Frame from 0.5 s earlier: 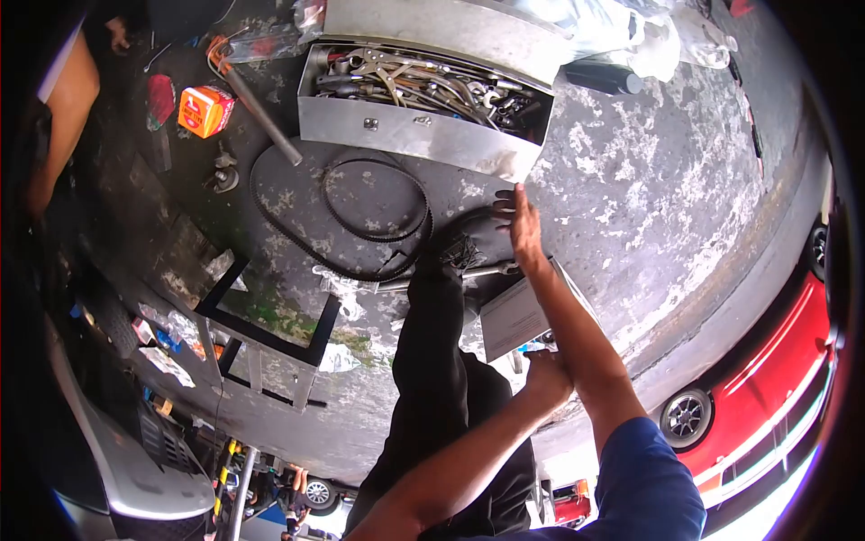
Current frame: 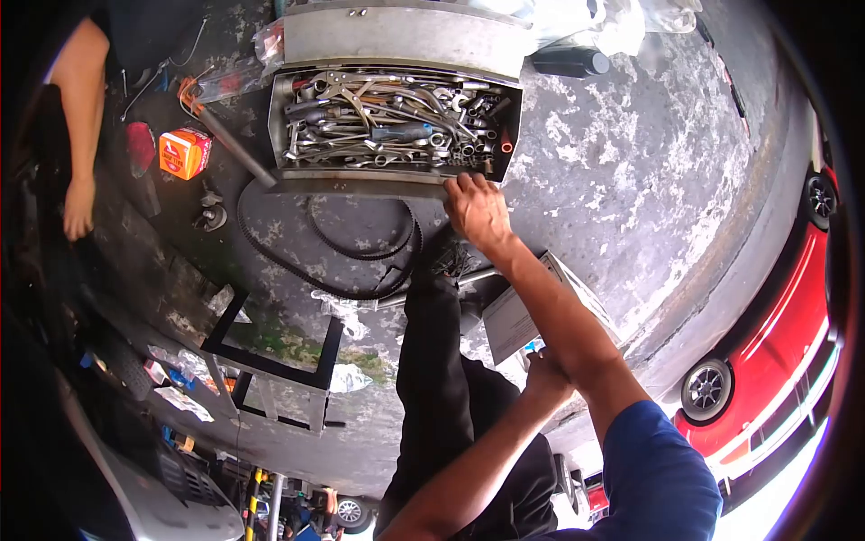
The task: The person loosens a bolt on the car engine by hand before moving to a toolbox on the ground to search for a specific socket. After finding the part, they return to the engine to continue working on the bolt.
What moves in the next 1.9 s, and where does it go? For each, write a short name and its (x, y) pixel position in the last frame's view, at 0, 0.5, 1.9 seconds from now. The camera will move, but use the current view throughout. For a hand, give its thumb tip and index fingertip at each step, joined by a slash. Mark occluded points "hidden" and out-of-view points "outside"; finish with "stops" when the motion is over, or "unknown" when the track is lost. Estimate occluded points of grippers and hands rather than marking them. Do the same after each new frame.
blue-handled screwdriver: (389, 134) (389, 134) (378, 107)
left hand: (575, 375)/(568, 357) (585, 362)/(576, 339) (592, 357)/(582, 329)
right hand: (451, 201)/(450, 189) (401, 181)/(400, 142) (403, 98)/(397, 95)

